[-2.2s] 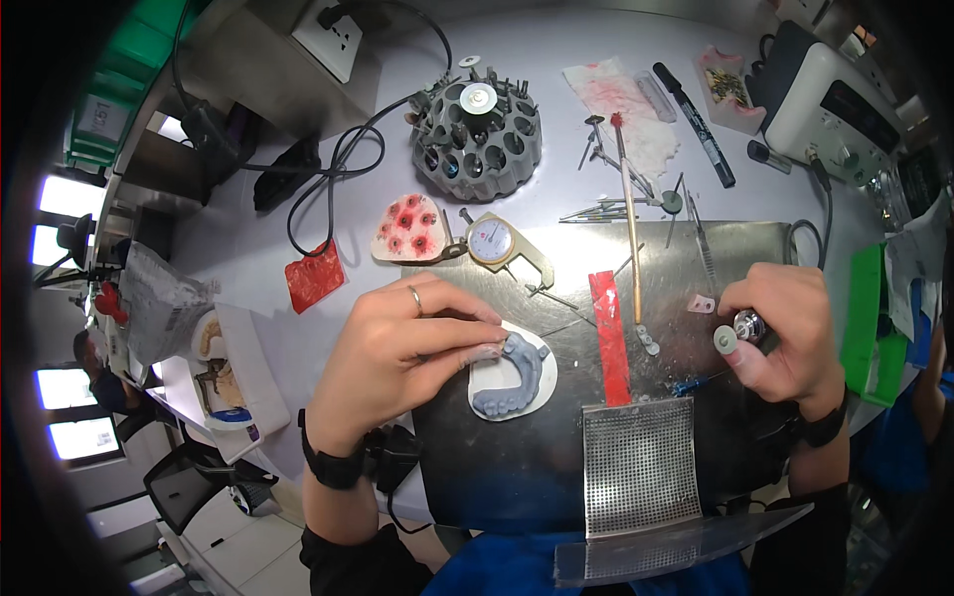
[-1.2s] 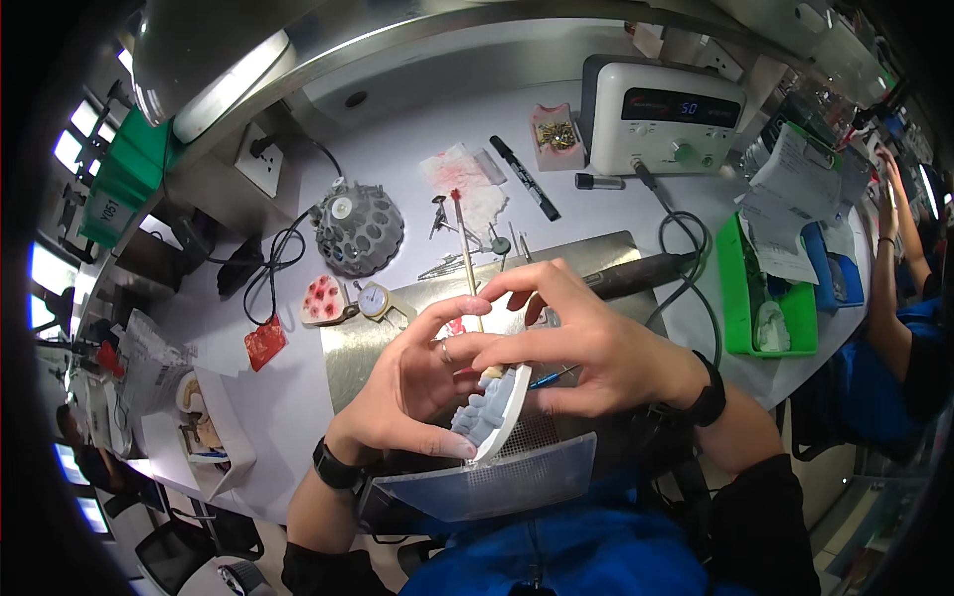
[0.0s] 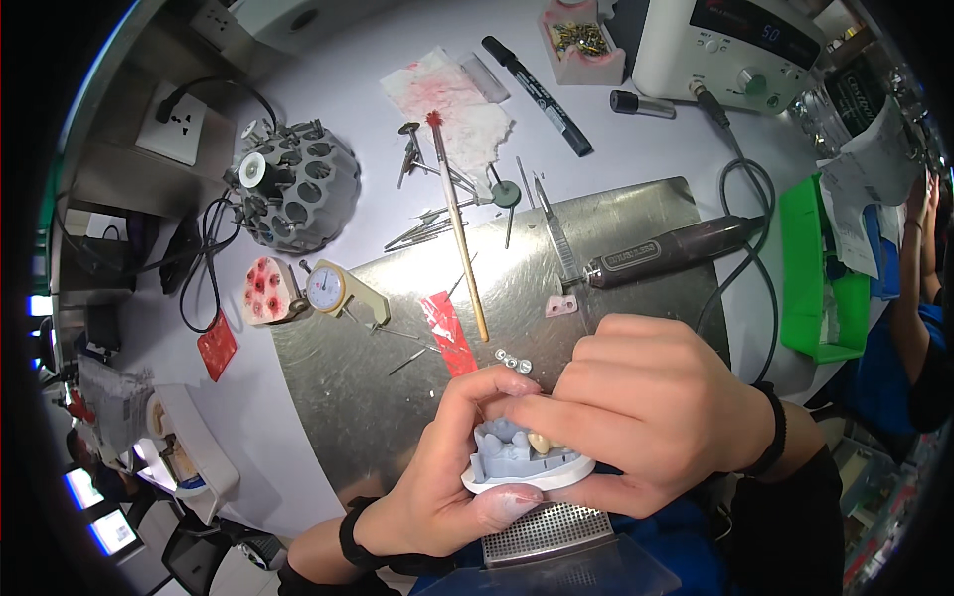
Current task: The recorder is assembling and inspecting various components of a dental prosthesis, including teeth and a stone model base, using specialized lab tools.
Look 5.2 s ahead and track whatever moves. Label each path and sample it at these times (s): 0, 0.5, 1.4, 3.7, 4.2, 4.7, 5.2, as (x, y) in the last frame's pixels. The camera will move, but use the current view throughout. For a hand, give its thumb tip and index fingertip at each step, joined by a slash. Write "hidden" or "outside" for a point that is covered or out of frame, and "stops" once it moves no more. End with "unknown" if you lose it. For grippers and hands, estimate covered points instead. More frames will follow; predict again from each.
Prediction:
blue-gray dental model on white base: (525, 456) (522, 452) (524, 438) (491, 403) (505, 436) stops
ivory dental crown bridge: (540, 441) (542, 439) (540, 429) (506, 389) (523, 420) stops
left hand: (542, 505)/(520, 376) (549, 498)/(511, 403) (551, 478)/(531, 415) (500, 430)/(449, 325) (531, 474)/(498, 378) (525, 467)/(509, 397) (558, 469)/(516, 399)
right hand: (559, 473)/(533, 418) (558, 458)/(564, 416) (579, 441)/(582, 409) (531, 428)/(501, 376) (537, 451)/(528, 405) (544, 461)/(546, 407) (544, 437)/(524, 386)

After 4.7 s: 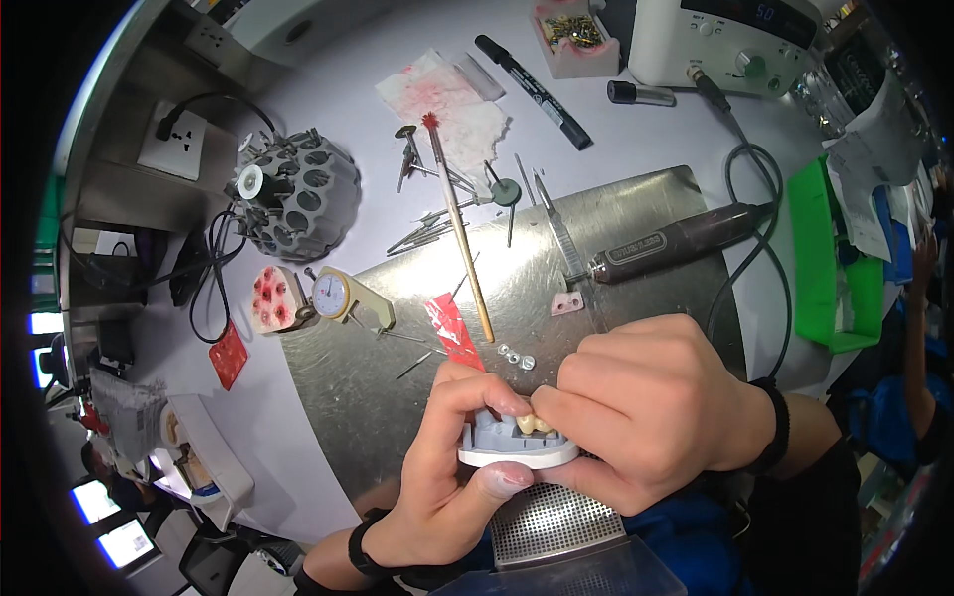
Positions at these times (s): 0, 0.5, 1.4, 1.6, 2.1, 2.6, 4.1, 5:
blue-gray dental model on white base: (516, 440) (518, 439) (570, 488) (577, 467) (530, 445) (494, 424) (435, 405) (448, 416)
ivory dental crown bridge: (532, 425) (521, 429) (500, 437) (508, 425) (510, 432) (512, 439) hidden hidden
small gray metal dental framework: (516, 358) (516, 358) (516, 358) (516, 358) hidden hidden hidden (461, 424)
left hand: (534, 470)/(517, 398) (570, 471)/(524, 401) (531, 470)/(502, 430) (535, 462)/(509, 417) (546, 472)/(515, 355) (561, 480)/(492, 384) (494, 475)/(425, 401) (505, 489)/(437, 393)
right hand: (555, 463)/(555, 408) (554, 438)/(531, 387) (533, 479)/(516, 413) (536, 475)/(515, 401) (538, 446)/(534, 376) (549, 424)/(526, 397) (529, 360)/(506, 340) (493, 435)/(482, 421)

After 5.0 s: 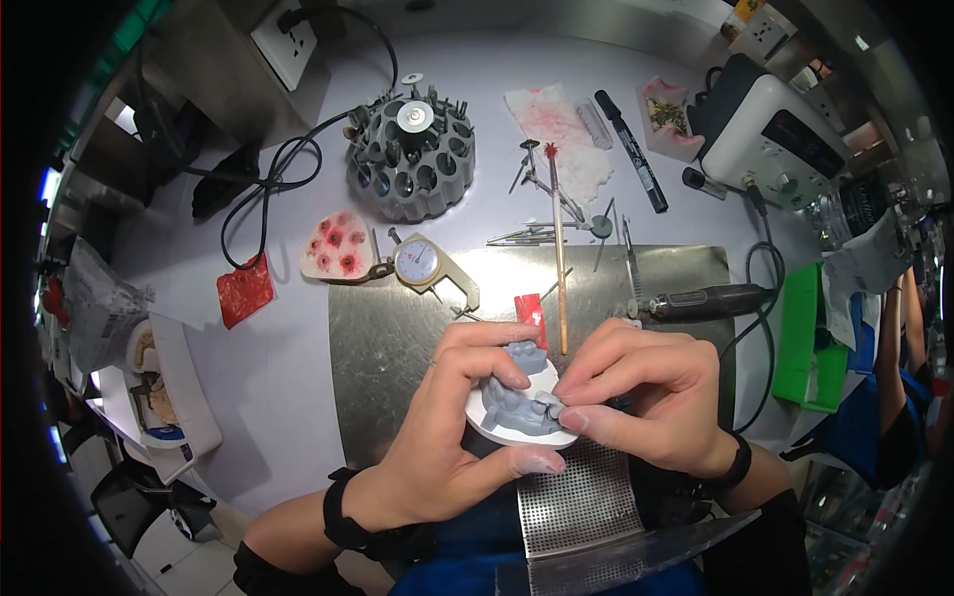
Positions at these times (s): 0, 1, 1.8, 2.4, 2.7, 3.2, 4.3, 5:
blue-gray dental model on white base: (523, 399) (523, 407) (533, 415) (533, 422) (536, 420) (525, 425) (487, 361) (510, 413)
red-tipped wooden brush: (559, 249) (559, 249) (559, 249) (559, 249) (559, 249) (559, 249) (560, 246) (758, 397)
small gray metal dental framework: (550, 404) (538, 404) (542, 417) (543, 424) (551, 419) (546, 430) (604, 350) (604, 350)
left hand: (560, 474)/(521, 375) (553, 465)/(530, 372) (562, 474)/(536, 388) (555, 476)/(535, 389) (564, 478)/(534, 387) (563, 480)/(537, 394) (523, 410)/(478, 341) (557, 454)/(504, 389)
right hand: (567, 420)/(567, 403) (557, 439)/(564, 379) (560, 443)/(570, 393) (563, 455)/(582, 413) (562, 446)/(582, 405) (579, 460)/(561, 418) (595, 267)/(586, 250) (712, 409)/(765, 388)

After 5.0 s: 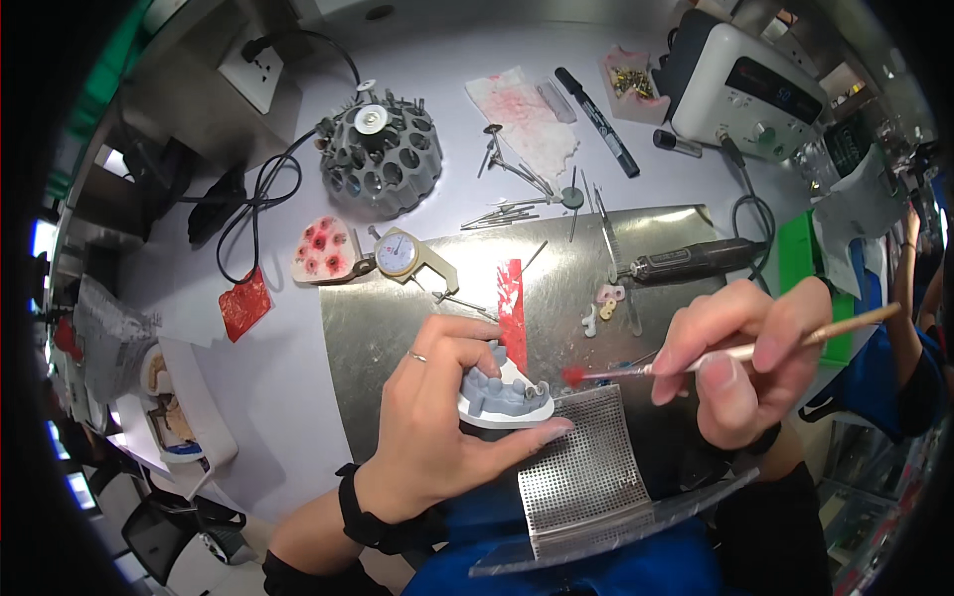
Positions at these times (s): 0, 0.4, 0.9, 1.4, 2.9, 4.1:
blue-gray dental model on white base: (502, 393) (499, 400) (498, 397) (502, 401) (554, 403) (420, 322)
red-tipped wooden brush: (741, 352) (695, 438) (702, 419) (698, 433) (701, 412) (623, 256)
left hand: (555, 432)/(491, 369) (553, 432)/(489, 373) (554, 435)/(488, 374) (552, 441)/(490, 380) (549, 454)/(546, 439) (477, 378)/(382, 276)
right hand: (697, 370)/(752, 344) (623, 458)/(644, 453) (630, 434)/(677, 430) (630, 452)/(649, 453) (604, 459)/(655, 446) (622, 253)/(607, 244)

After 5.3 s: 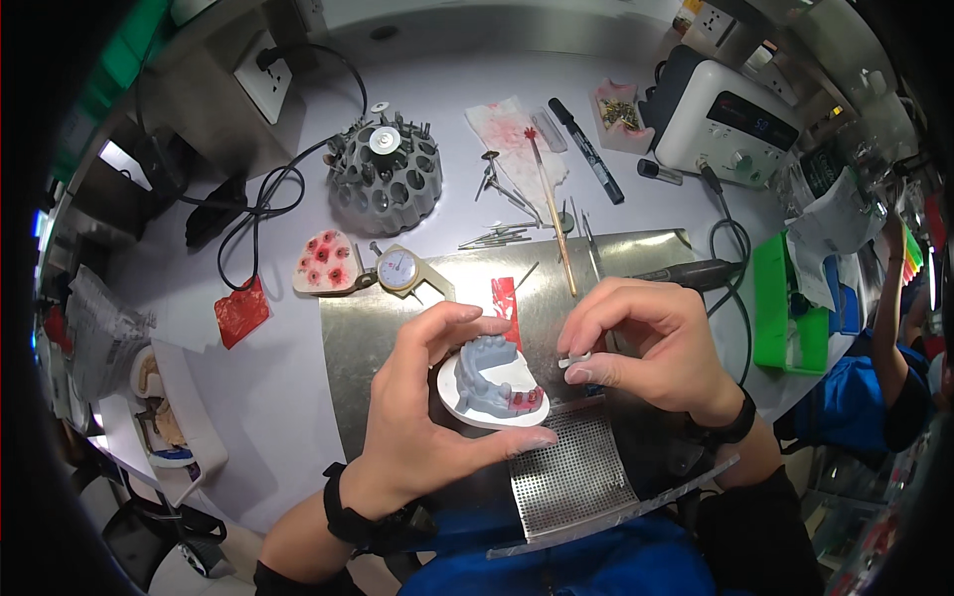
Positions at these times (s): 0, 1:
small gray metal dental framework: (574, 359) (520, 387)
left hand: (545, 442)/(472, 311) (545, 448)/(501, 336)
right hand: (571, 369)/(557, 338) (542, 404)/(535, 382)

